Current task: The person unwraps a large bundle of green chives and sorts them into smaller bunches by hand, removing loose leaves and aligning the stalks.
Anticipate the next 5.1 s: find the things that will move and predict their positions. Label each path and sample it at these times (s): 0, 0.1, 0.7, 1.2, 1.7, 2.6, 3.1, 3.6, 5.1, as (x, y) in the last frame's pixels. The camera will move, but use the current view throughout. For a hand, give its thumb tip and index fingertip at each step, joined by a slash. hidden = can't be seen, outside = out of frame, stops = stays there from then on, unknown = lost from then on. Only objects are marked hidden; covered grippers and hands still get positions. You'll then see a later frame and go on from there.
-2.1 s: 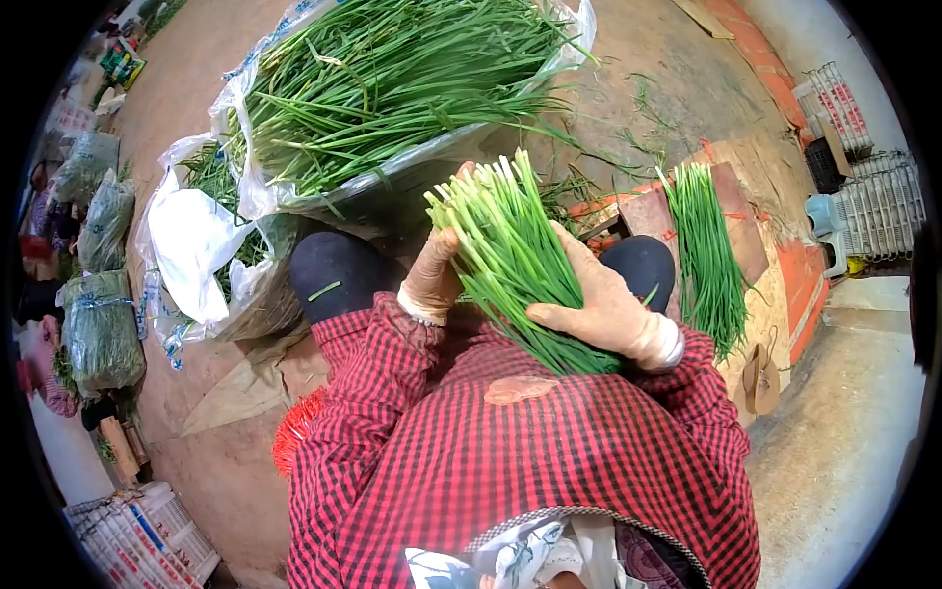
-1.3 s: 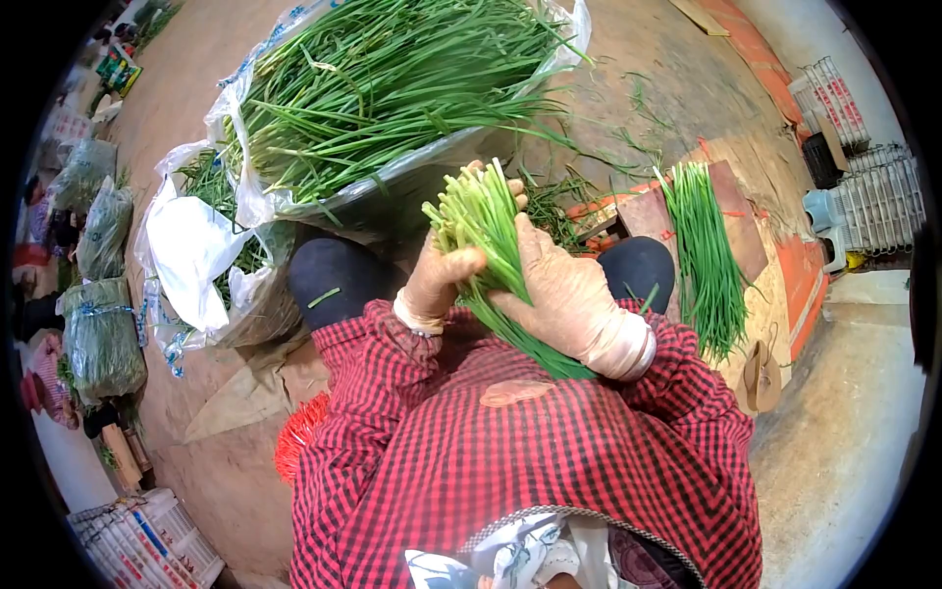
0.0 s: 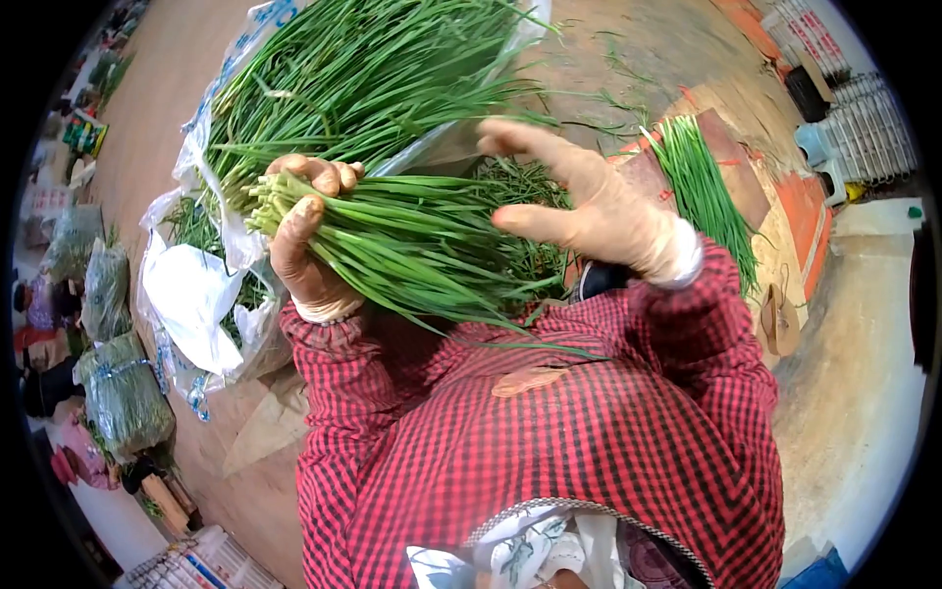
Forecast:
bunch of green chives: (395, 239) (412, 238) (443, 238) (704, 187) (752, 241) (748, 241) (744, 238) (721, 241) (703, 244)
left hand: (298, 211)/(290, 161) (291, 210)/(284, 158) (308, 218)/(296, 156) (728, 65)/(698, 32) (575, 112)/(558, 102) (628, 175)/(620, 167) (675, 263)/(663, 246) (694, 314)/(682, 308) (590, 230)/(590, 218)
right hand: (515, 215)/(505, 135) (512, 247)/(491, 193) (615, 206)/(617, 125) (681, 191)/(667, 124) (839, 226)/(825, 201) (836, 237)/(826, 204) (825, 228)/(808, 189) (814, 227)/(800, 197) (809, 233)/(794, 201)

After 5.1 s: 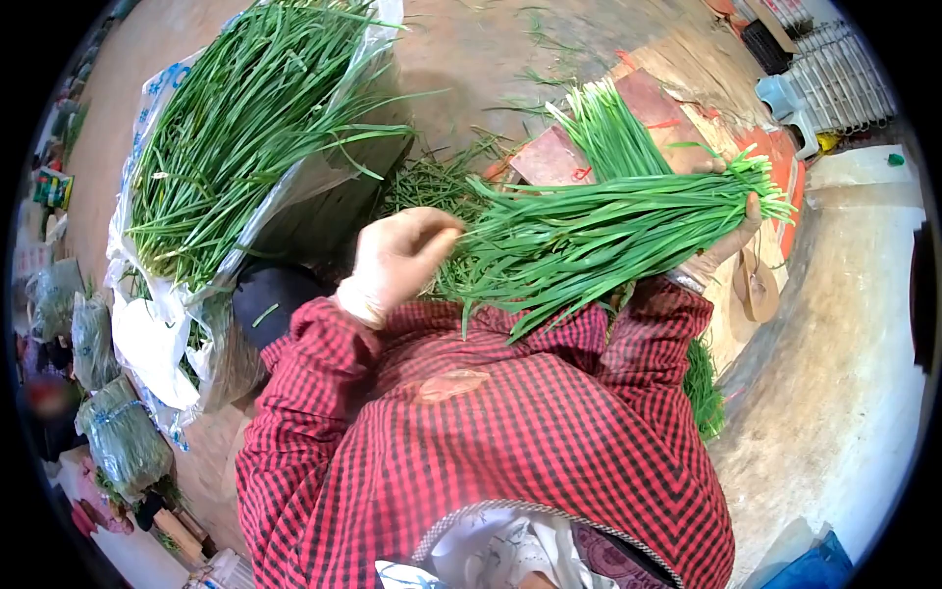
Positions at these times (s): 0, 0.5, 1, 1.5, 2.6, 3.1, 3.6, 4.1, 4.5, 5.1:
bunch of green chives: (611, 228) (623, 228) (600, 245) (451, 236) (331, 235) (341, 232) (305, 214) (311, 210) (319, 215) (311, 212)
left hand: (450, 241)/(451, 227) (531, 245)/(536, 223) (505, 156)/(490, 137) (405, 78)/(464, 50) (187, 221)/(192, 211) (189, 222)/(195, 209) (142, 244)/(151, 219) (150, 244)/(158, 219) (158, 239)/(168, 214) (161, 242)/(168, 218)
right hand: (753, 198)/(729, 159) (740, 192)/(712, 152) (716, 166)/(674, 126) (441, 169)/(383, 192) (478, 169)/(464, 150) (584, 107)/(571, 97) (537, 169)/(528, 171) (468, 123)/(468, 150) (482, 111)/(460, 150) (374, 263)/(381, 251)

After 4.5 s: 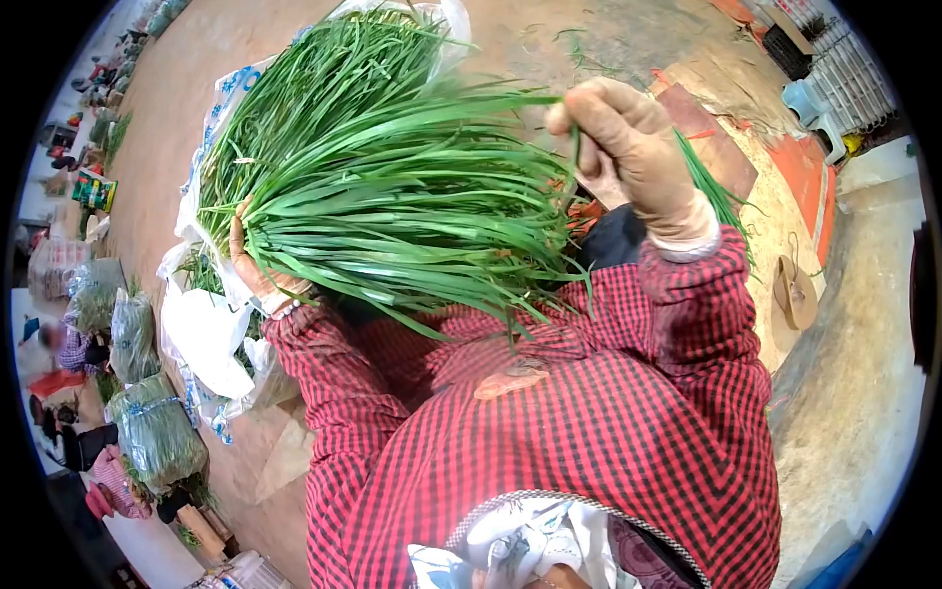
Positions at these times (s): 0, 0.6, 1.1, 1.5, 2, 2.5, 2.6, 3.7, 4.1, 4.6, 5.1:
bunch of green chives: (397, 214) (390, 210) (398, 211) (386, 208) (399, 207) (359, 167) (367, 172) (377, 181) (408, 218) (442, 236) (438, 244)
left hand: (235, 222)/(247, 199) (238, 225)/(248, 203) (230, 231)/(239, 207) (232, 222)/(242, 201) (230, 190)/(241, 169) (204, 208)/(213, 185) (210, 207)/(220, 186) (217, 214)/(224, 192) (315, 131)/(316, 103) (356, 134)/(350, 112) (391, 144)/(390, 110)
right hand: (574, 107)/(554, 138) (481, 227)/(485, 220) (583, 193)/(586, 220) (477, 229)/(467, 213) (496, 300)/(496, 292) (593, 228)/(586, 218) (581, 234)/(574, 231) (567, 284)/(556, 265) (507, 280)/(478, 253) (480, 207)/(458, 170) (508, 183)/(492, 163)

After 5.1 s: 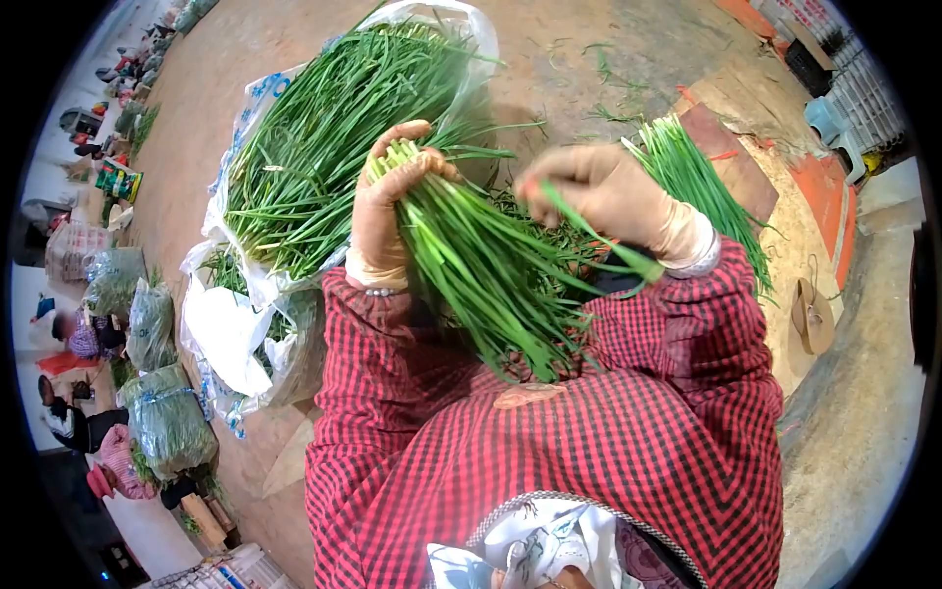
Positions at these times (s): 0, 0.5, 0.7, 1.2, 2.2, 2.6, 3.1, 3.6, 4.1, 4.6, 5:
bunch of green chives: (468, 258) (599, 233) (673, 175) (791, 159) (691, 193) hidden hidden hidden hidden hidden (690, 157)
bunch of green chives: hidden hidden hidden hidden hidden (307, 194) (287, 206) (274, 216) (279, 220) (348, 87) outside
left hand: (427, 159)/(425, 125) (591, 153)/(591, 82) (701, 66)/outside (646, 182)/(637, 180) (494, 175)/(498, 159) (226, 243)/(210, 245) (262, 285)/(234, 270) (263, 293)/(228, 281) (264, 244)/(248, 224) (239, 226)/(233, 212) (237, 203)/(219, 188)
right hand: (537, 202)/(523, 182) (571, 279)/(498, 192) (636, 188)/(619, 114) (775, 137)/(775, 113) (674, 148)/(688, 121) (430, 123)/(399, 68) (278, 252)/(229, 221) (266, 237)/(243, 216) (278, 243)/(233, 209) (311, 60)/(321, 34) unknown

